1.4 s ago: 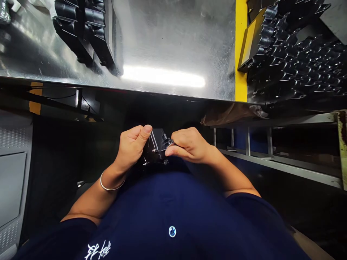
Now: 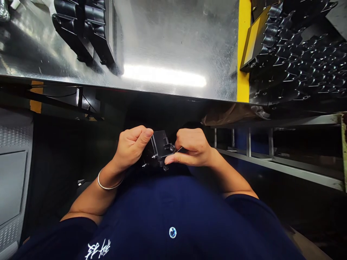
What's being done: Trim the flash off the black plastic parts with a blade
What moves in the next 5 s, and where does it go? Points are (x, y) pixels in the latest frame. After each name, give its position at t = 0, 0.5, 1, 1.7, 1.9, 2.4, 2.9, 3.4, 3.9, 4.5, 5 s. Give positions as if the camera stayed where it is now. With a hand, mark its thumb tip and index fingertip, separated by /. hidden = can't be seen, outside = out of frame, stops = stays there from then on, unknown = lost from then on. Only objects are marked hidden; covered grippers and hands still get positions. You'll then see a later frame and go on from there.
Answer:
black plastic part: (159, 149) (148, 140) (153, 147) (156, 147) (156, 147) (154, 131) (159, 126) (155, 123) (145, 130) (151, 163) (153, 166)
thin trimming blade: (179, 149) (186, 123) (171, 129) (173, 133) (171, 137) (196, 137) (198, 125) (193, 124) (183, 132) (172, 141) (185, 135)
left hand: (154, 131)/(148, 145) (139, 123)/(145, 129) (153, 124)/(155, 133) (154, 127)/(152, 136) (153, 129)/(153, 137) (148, 125)/(147, 132) (158, 136)/(159, 128) (151, 131)/(151, 122) (134, 130)/(142, 130) (151, 154)/(151, 158) (155, 159)/(154, 162)
right hand: (164, 162)/(183, 155) (179, 125)/(174, 127) (173, 129)/(172, 135) (177, 136)/(175, 144) (174, 139)/(175, 147) (189, 147)/(184, 145) (175, 130)/(177, 120) (169, 129)/(170, 121) (183, 110)/(172, 114) (159, 145)/(159, 145) (163, 145)/(158, 142)

